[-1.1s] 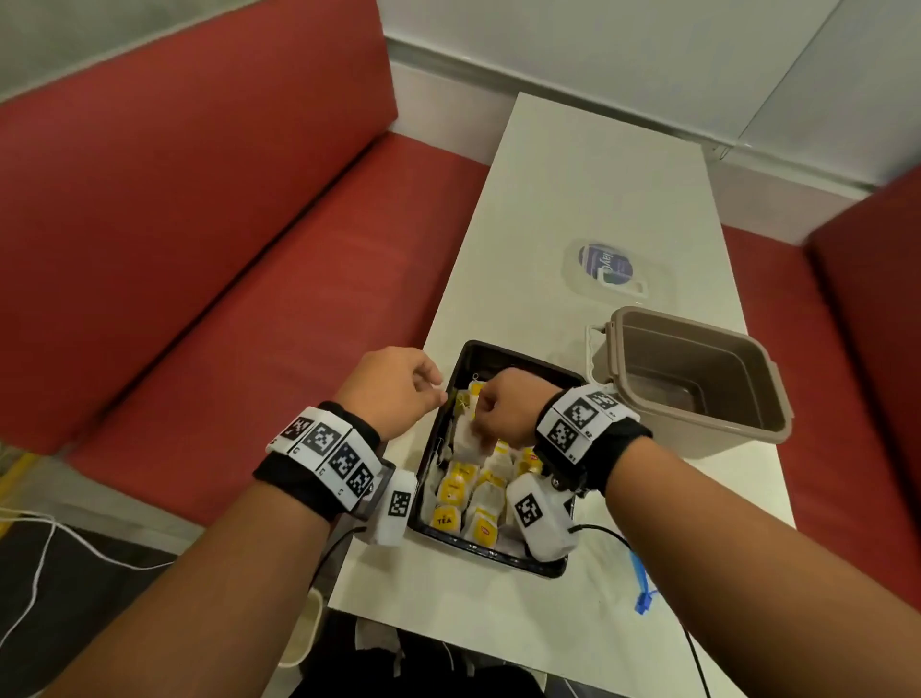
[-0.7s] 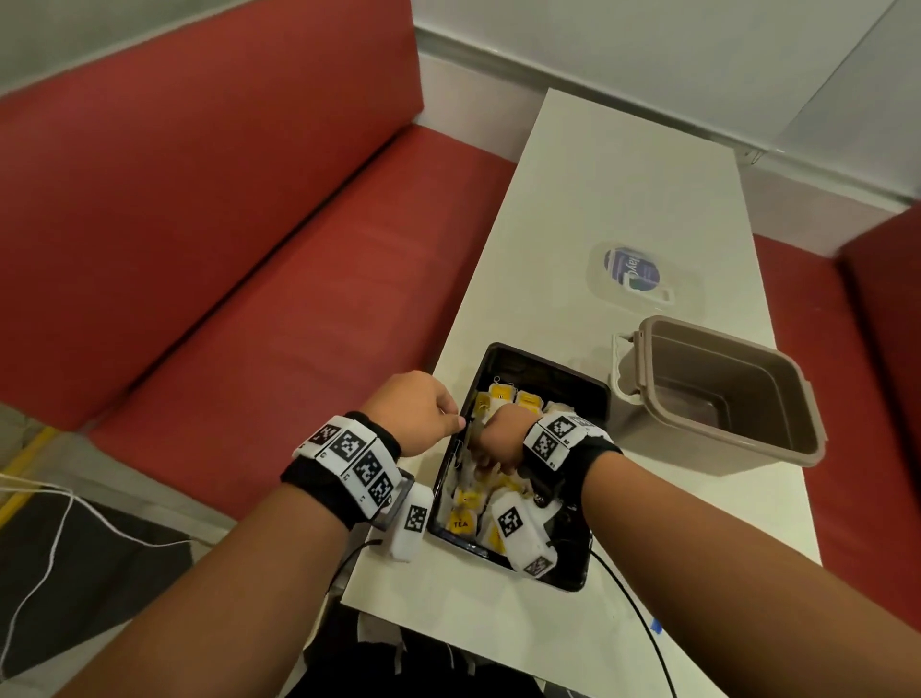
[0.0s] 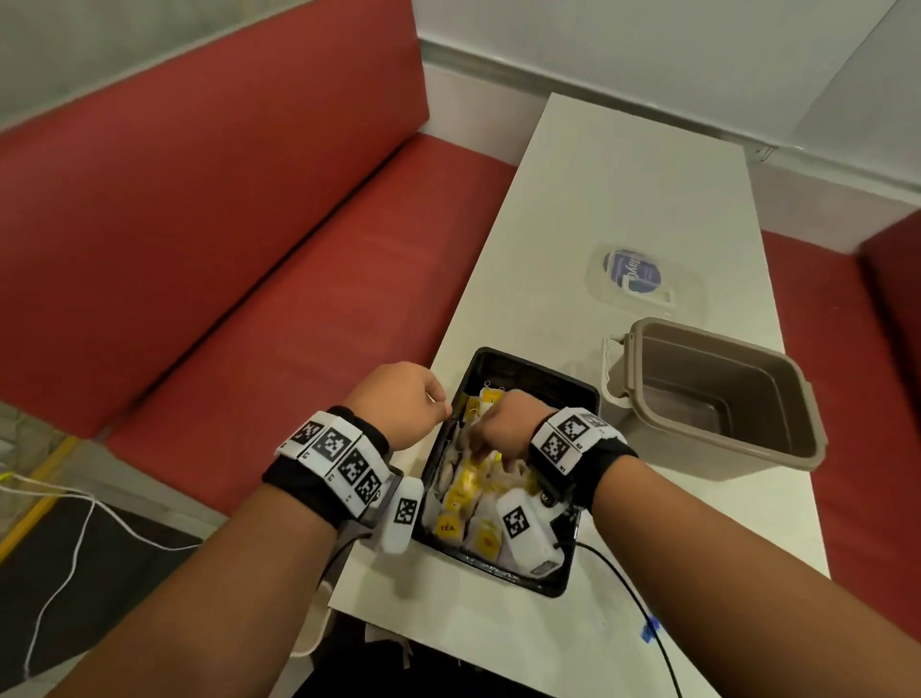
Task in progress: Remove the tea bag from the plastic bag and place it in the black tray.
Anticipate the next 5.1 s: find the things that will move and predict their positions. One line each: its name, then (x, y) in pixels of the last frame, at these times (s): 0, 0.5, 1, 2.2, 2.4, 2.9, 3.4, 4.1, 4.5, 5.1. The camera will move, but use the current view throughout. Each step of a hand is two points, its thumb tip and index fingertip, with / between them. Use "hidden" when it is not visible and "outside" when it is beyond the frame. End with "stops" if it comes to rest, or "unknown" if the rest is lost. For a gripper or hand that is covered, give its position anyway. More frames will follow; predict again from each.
clear plastic bag with blue zipper: (649, 628) (720, 579) (657, 561) (608, 539) (611, 533) (622, 539) (611, 523) stops
white tea bag with yellow tag: hidden hidden hidden hidden hidden hidden (694, 529) (658, 413) (575, 370) (522, 418)
white tea bag with yellow tag: hidden hidden hidden hidden hidden hidden (701, 549) (671, 437) (628, 418) (634, 453)
left hand: (450, 404)/(445, 402) (744, 501)/(742, 502) (685, 568)/(676, 548) (498, 377)/(485, 372) (487, 382)/(478, 376) (492, 398)/(494, 395) (575, 395)/(548, 388) (676, 434)/(660, 436) (590, 374)/(579, 372) (499, 419)/(493, 407)
right hand: (473, 437)/(476, 451) (735, 491)/(744, 507) (714, 567)/(708, 556) (649, 549)/(644, 534) (663, 540)/(651, 522) (702, 515)/(681, 512) (712, 504)/(706, 514) (665, 441)/(659, 433) (628, 413)/(627, 418) (636, 443)/(632, 449)

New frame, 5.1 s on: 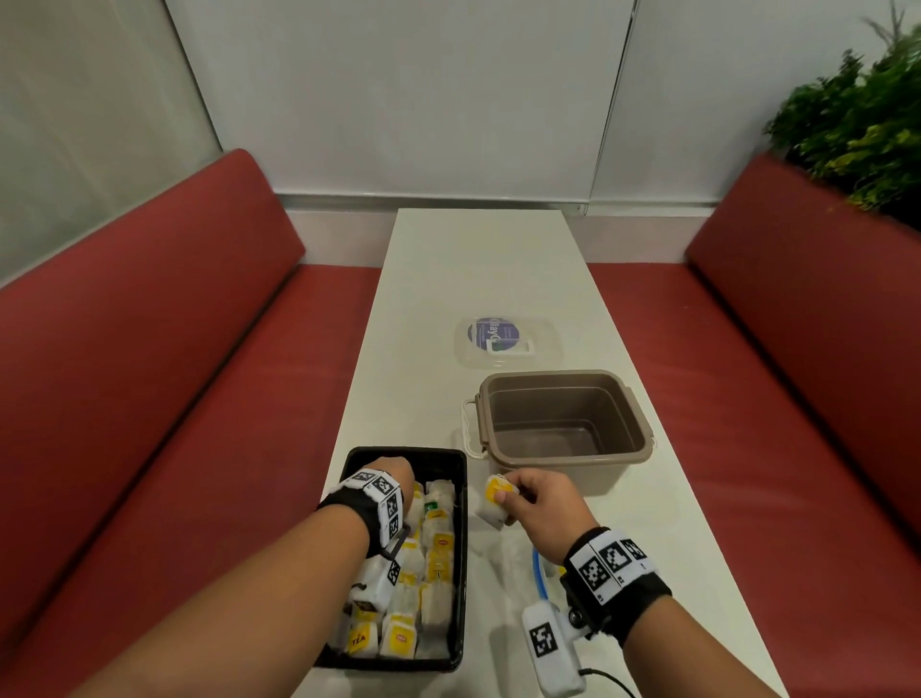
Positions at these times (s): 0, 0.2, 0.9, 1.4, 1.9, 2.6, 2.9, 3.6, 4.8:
clear plastic bag with blue zipper: (530, 573) (530, 573) (539, 579) (547, 582) (599, 588) (553, 564) (563, 573) (573, 577) (573, 565)
white tea bag with yellow tag: (495, 499) (491, 499) (412, 512) hidden hidden hidden hidden hidden hidden
white tea bag with yellow tag: hidden hidden hidden (569, 569) (590, 514) (414, 498) (407, 502) hidden hidden
white tea bag with yellow tag: hidden hidden hidden hidden (600, 566) hidden hidden hidden (440, 466)
left hand: (394, 509)/(389, 499) (402, 482)/(395, 476) (413, 530)/(388, 526) (415, 509)/(396, 497) (599, 538)/(586, 525) (418, 504)/(397, 509) (397, 532)/(375, 519) (435, 477)/(413, 473) (442, 471)/(415, 478)
right hand: (495, 490)/(493, 496) (496, 503)/(488, 490) (559, 522)/(561, 530) (568, 566)/(570, 550) (594, 513)/(605, 521) (584, 540)/(580, 538) (590, 532)/(586, 533) (600, 535)/(596, 539) (569, 525)/(595, 509)

